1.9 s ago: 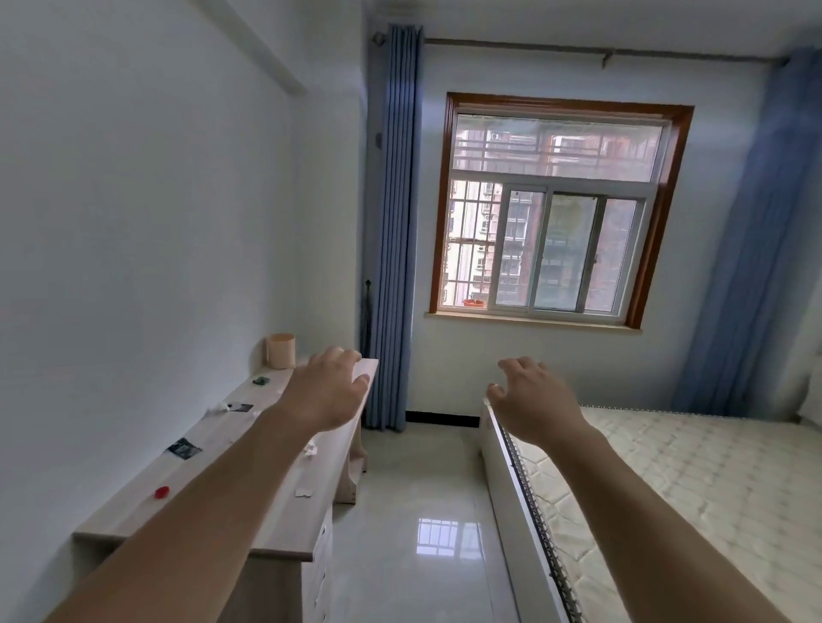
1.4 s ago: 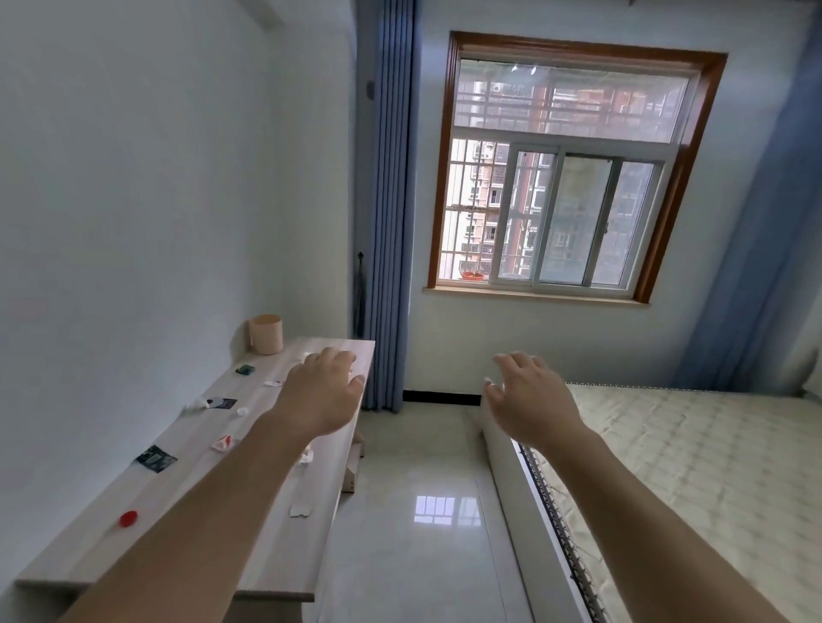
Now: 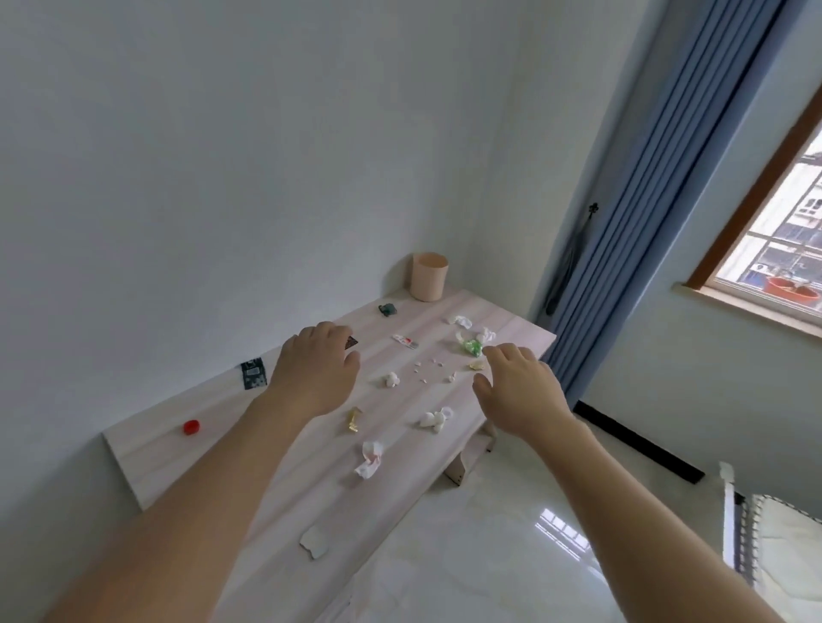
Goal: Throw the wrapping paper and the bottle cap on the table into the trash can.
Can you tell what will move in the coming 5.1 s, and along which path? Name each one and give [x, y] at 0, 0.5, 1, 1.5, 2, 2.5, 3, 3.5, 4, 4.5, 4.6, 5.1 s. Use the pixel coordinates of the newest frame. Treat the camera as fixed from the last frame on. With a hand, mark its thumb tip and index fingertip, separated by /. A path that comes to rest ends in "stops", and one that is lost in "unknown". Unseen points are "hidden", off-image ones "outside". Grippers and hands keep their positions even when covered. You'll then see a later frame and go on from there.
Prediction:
small flat whitish paper scrap: [313, 542] [313, 542] [313, 542] [313, 542] [296, 514] hidden hidden hidden hidden hidden hidden hidden
orange-gold candy wrapper: hidden hidden [249, 451] [249, 451] [249, 451] [249, 451] [248, 441] [248, 447] [229, 430] [198, 421] stops
red bottle cap: [191, 426] [191, 426] [191, 426] [191, 426] [191, 426] [191, 426] [191, 426] [191, 426] [191, 426] [191, 426] [196, 427] [212, 420]
left hand: [353, 348]/[348, 332] [307, 392]/[290, 379] [313, 493]/[295, 488] [323, 531]/[305, 526] [295, 517]/[294, 512] [266, 460]/[273, 461] [260, 437]/[243, 437] [254, 439]/[242, 447] [231, 425]/[228, 431] [206, 419]/[191, 416] [203, 417]/[185, 415] [207, 419]/[193, 421]
right hand: [480, 369]/[485, 352] [409, 372]/[405, 358] [381, 433]/[376, 424] [363, 472]/[360, 461] [373, 450]/[355, 455] [350, 424]/[351, 412] [345, 419]/[349, 409] [344, 406]/[349, 407] [342, 388]/[332, 391] [301, 388]/[308, 376] [298, 393]/[305, 378] [301, 394]/[311, 391]

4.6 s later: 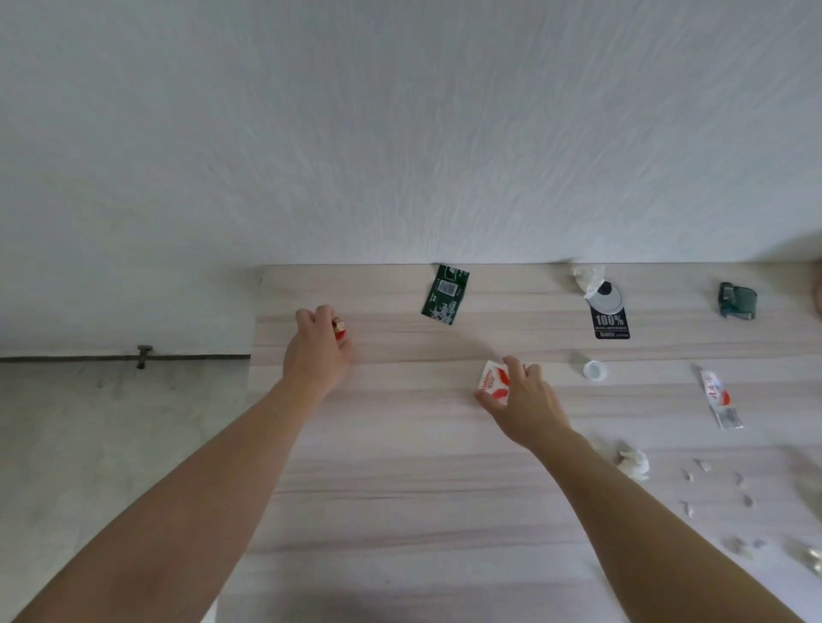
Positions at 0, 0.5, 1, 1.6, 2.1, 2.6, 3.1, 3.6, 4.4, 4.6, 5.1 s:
orange-gold candy wrapper: [338, 326] [347, 326] [366, 367] [412, 483] outside outside outside outside outside outside hidden
red bottle cap: [340, 335] [351, 356] [365, 380] [406, 472] [650, 606] outside outside outside outside outside outside
white and orange printed wrapper: [495, 382] [490, 386] [500, 406] [600, 569] outside outside outside outside outside outside outside
left hand: [348, 337]/[332, 319] [354, 337]/[342, 325] [375, 384]/[365, 382] [421, 523]/[411, 511] outside outside outside outside outside outside outside
right hand: [476, 390]/[503, 362] [482, 386]/[498, 390] [497, 409]/[508, 415] [601, 587]/[616, 605] outside outside outside outside outside outside outside

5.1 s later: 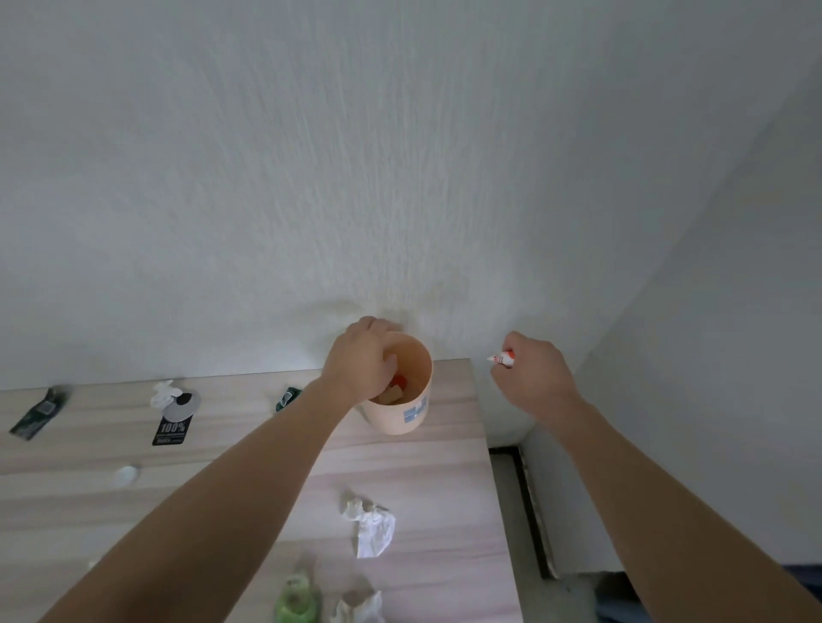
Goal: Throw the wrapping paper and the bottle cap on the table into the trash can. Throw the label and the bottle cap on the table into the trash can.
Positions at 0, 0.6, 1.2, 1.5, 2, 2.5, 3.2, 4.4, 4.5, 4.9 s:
white and orange printed wrapper: [503, 358] [412, 347] [380, 367] hidden hidden hidden hidden hidden hidden hidden
left hand: [390, 352]/[391, 327] [265, 357]/[261, 331] [231, 363]/[226, 339] [235, 363]/[231, 339] [191, 415]/[183, 383] outside outside outside outside outside/[15, 397]
right hand: [501, 360]/[510, 365] [406, 351]/[418, 349] [374, 369]/[373, 342] [378, 346]/[387, 308] [377, 356]/[387, 320] [151, 498]/[164, 435] outside outside/[31, 416] [20, 437]/[50, 414] [116, 406]/[137, 387]

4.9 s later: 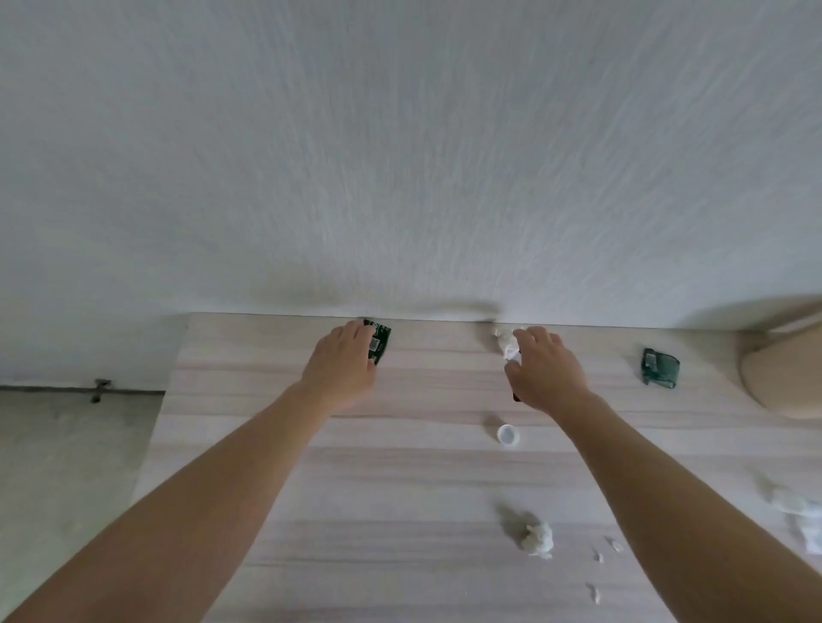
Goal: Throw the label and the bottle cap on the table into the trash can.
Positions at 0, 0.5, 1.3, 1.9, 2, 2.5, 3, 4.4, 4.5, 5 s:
dark green label with barcode: [378, 340] [378, 348] [373, 379] hidden hidden hidden hidden hidden hidden hidden
left hand: [367, 359]/[369, 332] [369, 358]/[368, 348] [356, 387]/[380, 375] [434, 450]/[448, 433] [446, 458]/[465, 432] [500, 443]/[518, 411] [513, 456]/[503, 437] outside outside outside
right hand: [516, 360]/[517, 337] [504, 358]/[503, 346] [547, 385]/[536, 392] [590, 497]/[592, 495] [579, 508]/[586, 495] [520, 530]/[554, 507] [546, 528]/[552, 528] outside outside outside

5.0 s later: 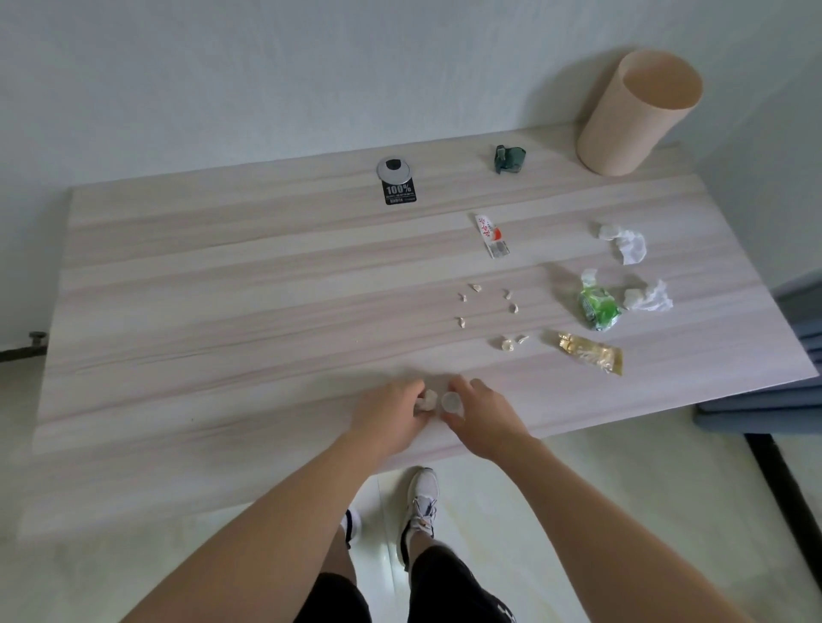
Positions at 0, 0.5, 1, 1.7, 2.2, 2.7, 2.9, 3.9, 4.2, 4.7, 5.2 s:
twisted crumpled white tissue: [426, 401] [402, 396] [431, 466] outside outside outside outside outside [735, 5] hidden hidden
white bottle cap: [451, 402] [466, 405] [554, 533] outside outside outside outside outside outside outside outside
left hand: [430, 410]/[415, 407] [395, 410]/[389, 407] [428, 500]/[405, 491] outside outside outside outside outside [746, 6]/outside [727, 9]/outside outside
right hand: [443, 411]/[453, 392] [459, 414]/[470, 402] [542, 547]/[549, 539] outside outside outside outside outside outside outside outside

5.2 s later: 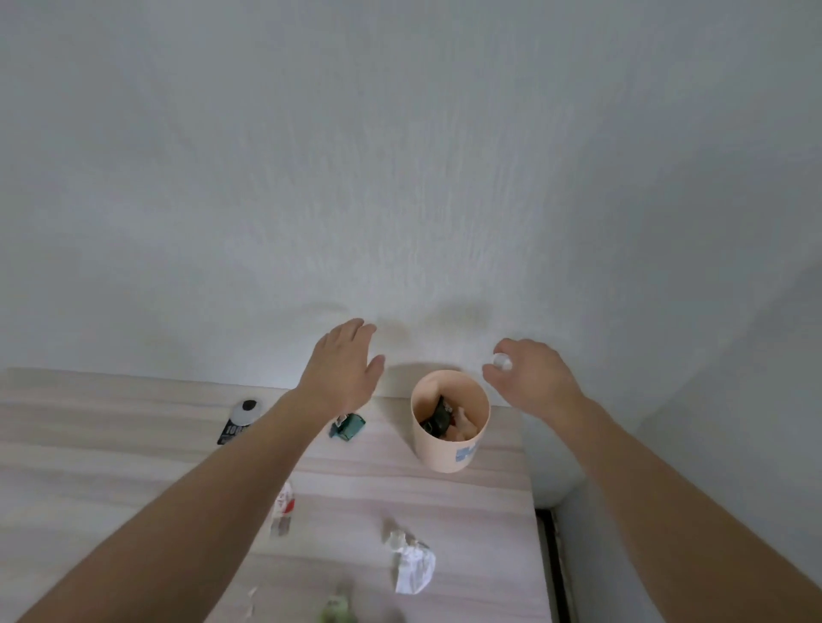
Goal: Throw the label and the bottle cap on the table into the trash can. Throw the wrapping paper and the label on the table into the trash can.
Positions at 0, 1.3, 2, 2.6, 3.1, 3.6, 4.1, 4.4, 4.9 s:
narrow white and red label: [284, 509] [284, 509] [284, 509] [284, 509] [290, 494] [259, 470] [276, 542] [289, 599] hidden
crumpled dark green wrapper: [347, 426] [347, 426] [347, 426] [347, 426] [341, 439] [341, 449] [374, 504] [412, 552] [421, 572]
left hand: [379, 352]/[372, 323] [302, 379]/[294, 349] [184, 462]/[171, 434] [273, 515]/[283, 482] [283, 492]/[284, 487] [252, 474]/[256, 468] [262, 532]/[264, 546] outside/[293, 598] outside/[324, 601]
right hand: [488, 363]/[496, 360] [437, 381]/[445, 346] [340, 428]/[347, 393] [337, 434]/[342, 411] [335, 440]/[345, 439] [341, 454]/[346, 455] [367, 504]/[380, 517] [410, 557]/[407, 545] [408, 579]/[406, 542]

